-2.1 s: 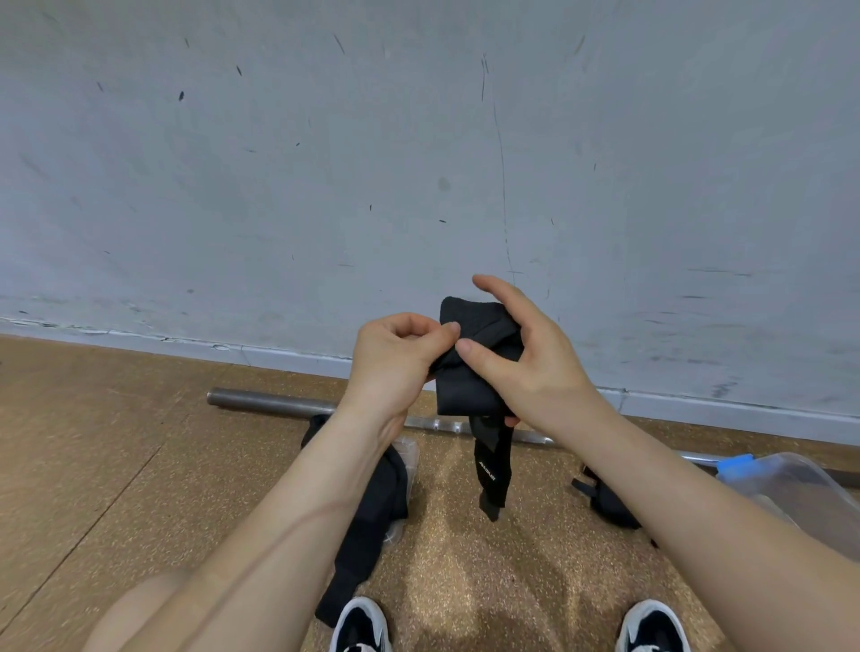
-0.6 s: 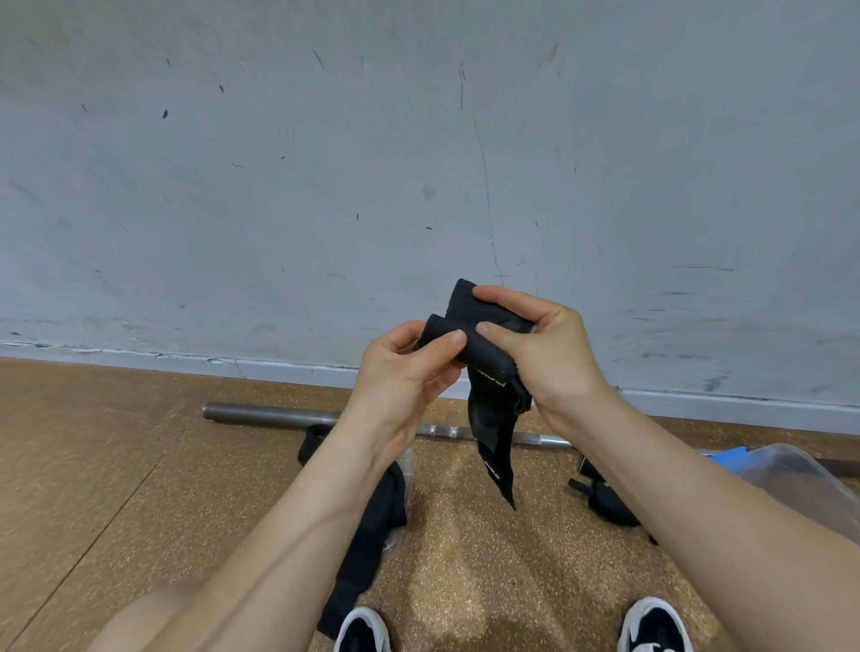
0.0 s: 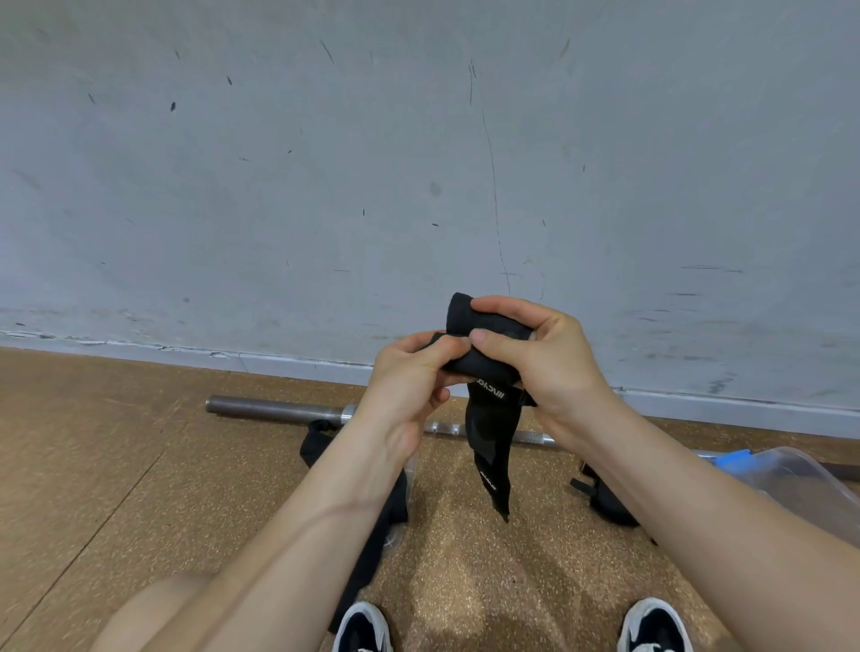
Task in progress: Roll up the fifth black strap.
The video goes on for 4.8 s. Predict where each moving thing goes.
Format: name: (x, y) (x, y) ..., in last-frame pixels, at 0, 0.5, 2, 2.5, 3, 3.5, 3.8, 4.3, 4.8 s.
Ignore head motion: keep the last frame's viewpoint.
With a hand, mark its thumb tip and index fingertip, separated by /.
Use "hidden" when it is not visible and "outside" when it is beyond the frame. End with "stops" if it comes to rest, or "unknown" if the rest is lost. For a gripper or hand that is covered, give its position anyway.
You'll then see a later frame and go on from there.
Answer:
black wrist wrap strap: (486, 363) (493, 355) (498, 393) (490, 386) (496, 368) (492, 369) (497, 374) (485, 355) (492, 364)
left hand: (468, 342)/(465, 338) (482, 370)/(475, 325) (491, 359)/(479, 306) (471, 355)/(475, 324) (456, 308)/(454, 298) (465, 337)/(456, 316) (465, 357)/(472, 338) (461, 322)/(456, 297) (475, 339)/(464, 294)
right hand: (469, 338)/(469, 307) (486, 335)/(490, 300) (489, 370)/(461, 304) (481, 327)/(472, 338) (498, 312)/(478, 322) (488, 334)/(477, 352) (489, 314)/(467, 333) (471, 357)/(464, 326) (490, 334)/(470, 331)

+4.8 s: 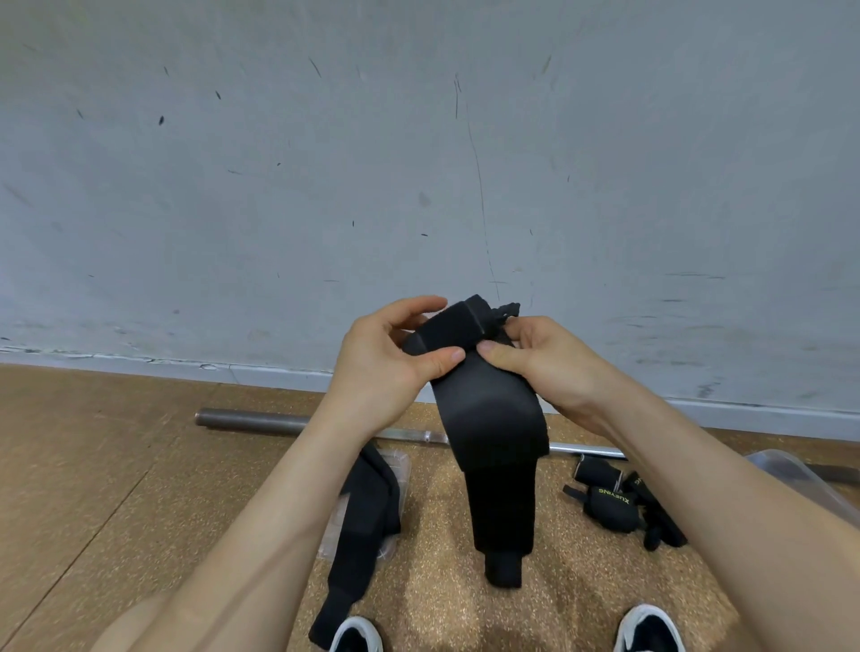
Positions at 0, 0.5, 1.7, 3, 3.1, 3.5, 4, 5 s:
black wrist wrap strap: (478, 374) (474, 385) (485, 363) (470, 361) (469, 364) (465, 361) (473, 376) (486, 352)
left hand: (461, 350)/(450, 305) (461, 364)/(477, 315) (485, 332)/(476, 314) (462, 343)/(439, 297) (459, 346)/(444, 301) (459, 350)/(446, 310) (467, 362)/(475, 312) (479, 378)/(489, 326)
right hand: (477, 344)/(457, 341) (472, 324)/(449, 347) (489, 337)/(481, 290) (476, 350)/(475, 338) (471, 357)/(471, 347) (455, 365)/(462, 359) (474, 321)/(473, 321) (476, 304)/(466, 353)

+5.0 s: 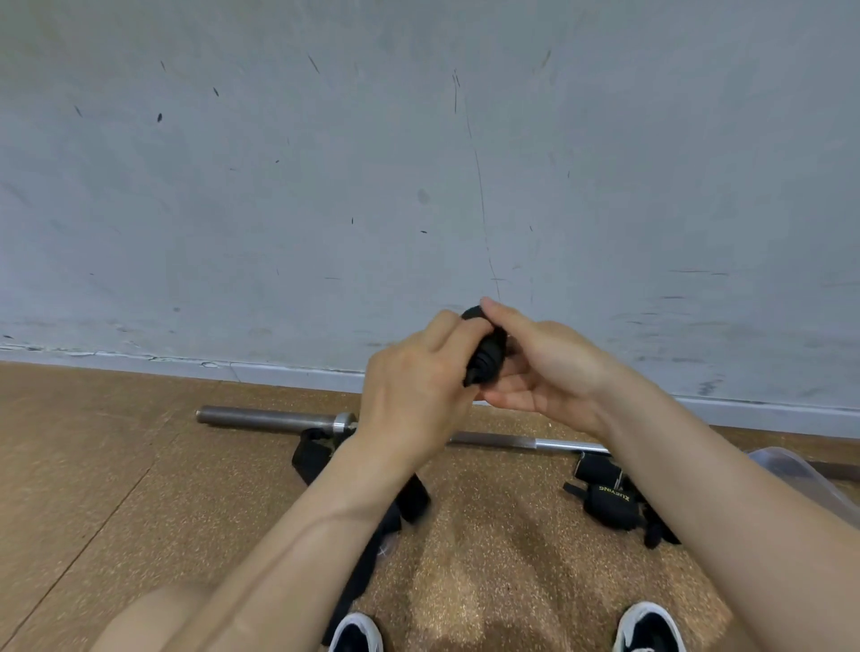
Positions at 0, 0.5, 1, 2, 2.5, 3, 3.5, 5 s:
black wrist wrap strap: (484, 350) (485, 390) (491, 372) (531, 370) (530, 360) (520, 366) (494, 361) (484, 345)
left hand: (477, 376)/(486, 323) (457, 359)/(498, 334) (446, 362)/(464, 370) (460, 337)/(516, 389) (505, 391)/(482, 418) (513, 394)/(500, 365) (490, 352)/(483, 332) (493, 359)/(447, 279)
right hand: (473, 302)/(464, 351) (467, 324)/(458, 356) (491, 376)/(480, 358) (529, 340)/(512, 341) (525, 312)/(531, 331) (508, 322)/(495, 339) (481, 325)/(480, 347) (497, 294)/(533, 338)

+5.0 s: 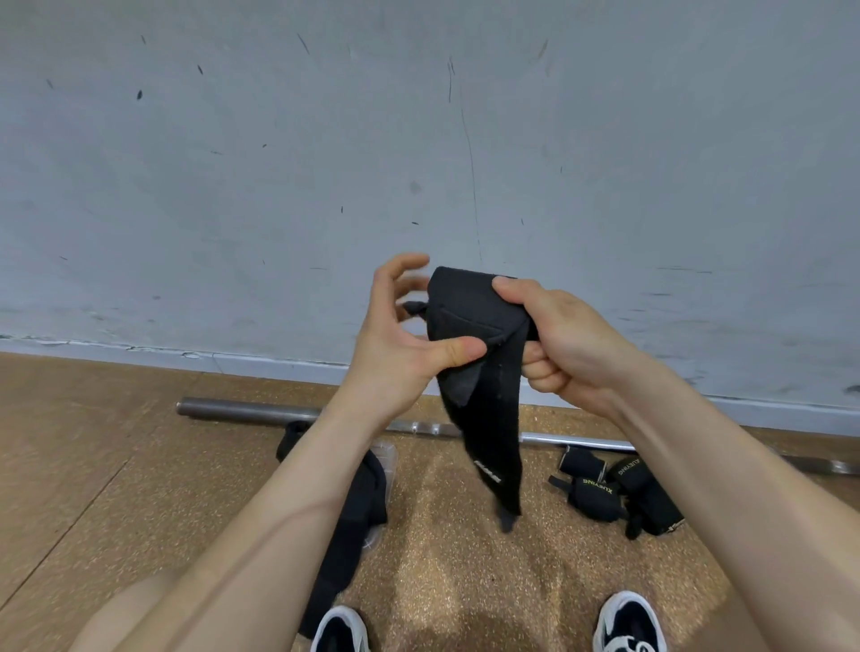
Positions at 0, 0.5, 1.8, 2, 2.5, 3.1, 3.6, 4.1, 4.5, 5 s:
black wrist wrap strap: (477, 336) (457, 350) (464, 414) (458, 369) (460, 349) (462, 333) (478, 302) (472, 301) (471, 310) (462, 323)
left hand: (486, 350)/(440, 269) (455, 320)/(432, 295) (480, 407)/(462, 319) (476, 335)/(415, 290) (456, 322)/(423, 316) (444, 297)/(443, 320) (451, 312)/(452, 320) (444, 303)/(429, 316) (459, 308)/(432, 294) (453, 315)/(451, 315)
right hand: (491, 285)/(527, 330) (471, 319)/(469, 326) (449, 373)/(442, 394) (462, 321)/(453, 352) (453, 359)/(439, 343) (465, 362)/(452, 326) (471, 320)/(463, 306) (465, 324)/(447, 312) (457, 305)/(446, 312) (465, 292)/(487, 322)

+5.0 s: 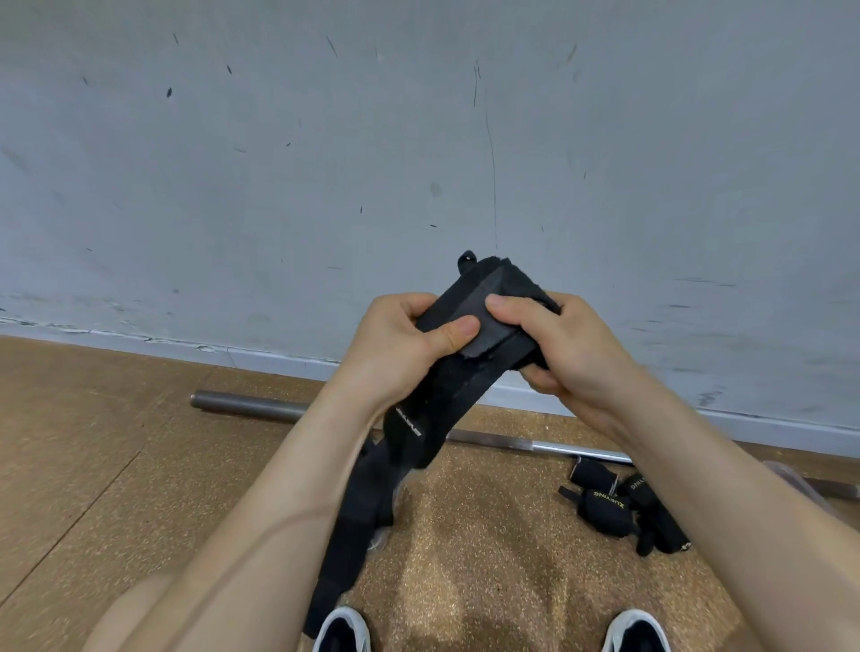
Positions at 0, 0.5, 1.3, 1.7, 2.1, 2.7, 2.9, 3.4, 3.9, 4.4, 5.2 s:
black wrist wrap strap: (484, 329) (487, 343) (462, 353) (478, 331) (474, 331) (469, 333) (472, 336) (484, 328) (486, 338) (484, 333) (500, 353)
left hand: (475, 321)/(472, 321) (504, 332)/(495, 332) (477, 294)/(475, 341) (465, 339)/(478, 344) (453, 327)/(458, 326) (454, 310)/(436, 325) (466, 322)/(440, 331) (474, 340)/(462, 336) (472, 361)/(479, 333) (480, 349)/(469, 338) (501, 376)/(476, 346)
right hand: (488, 299)/(510, 330) (498, 300)/(501, 366) (469, 366)/(462, 300) (487, 333)/(484, 290) (479, 346)/(476, 322) (472, 373)/(476, 329) (457, 373)/(471, 315) (508, 310)/(495, 301) (518, 310)/(473, 316) (507, 299)/(488, 322) (491, 344)/(479, 341)

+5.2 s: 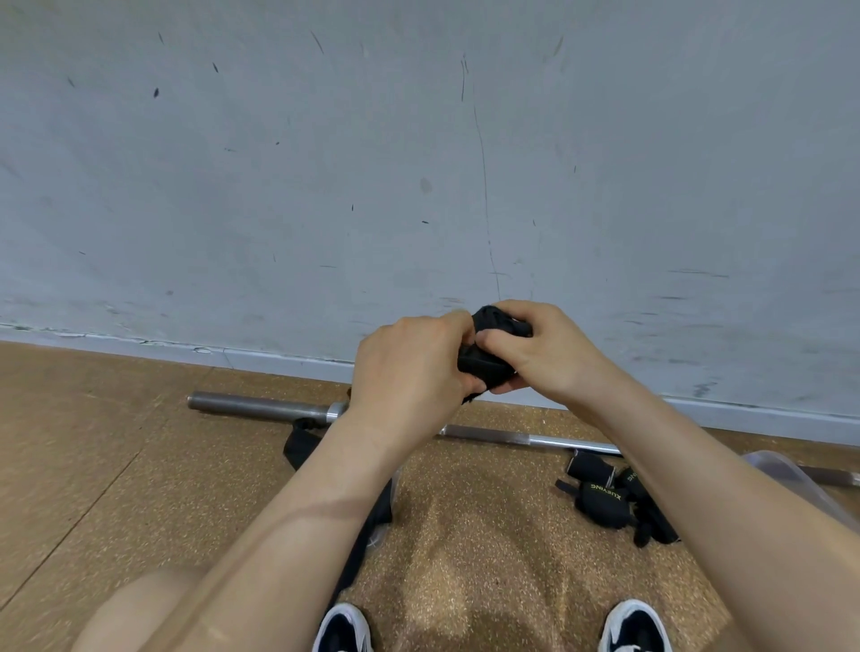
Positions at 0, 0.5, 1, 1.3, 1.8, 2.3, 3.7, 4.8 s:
black wrist wrap strap: (489, 347) (475, 370) (468, 424) (466, 447) (481, 423) (472, 333) (513, 311) (482, 335)
left hand: (490, 369)/(464, 340) (471, 392)/(457, 364) (473, 415)/(448, 392) (442, 462)/(453, 433) (444, 400)/(450, 406) (442, 333)/(457, 323) (442, 324)/(446, 363) (443, 345)/(465, 337)
right hand: (480, 338)/(468, 335) (475, 364)/(452, 359) (451, 418)/(452, 401) (474, 435)/(460, 426) (496, 436)/(458, 410) (485, 309)/(461, 282) (497, 312)/(496, 307) (465, 337)/(463, 296)

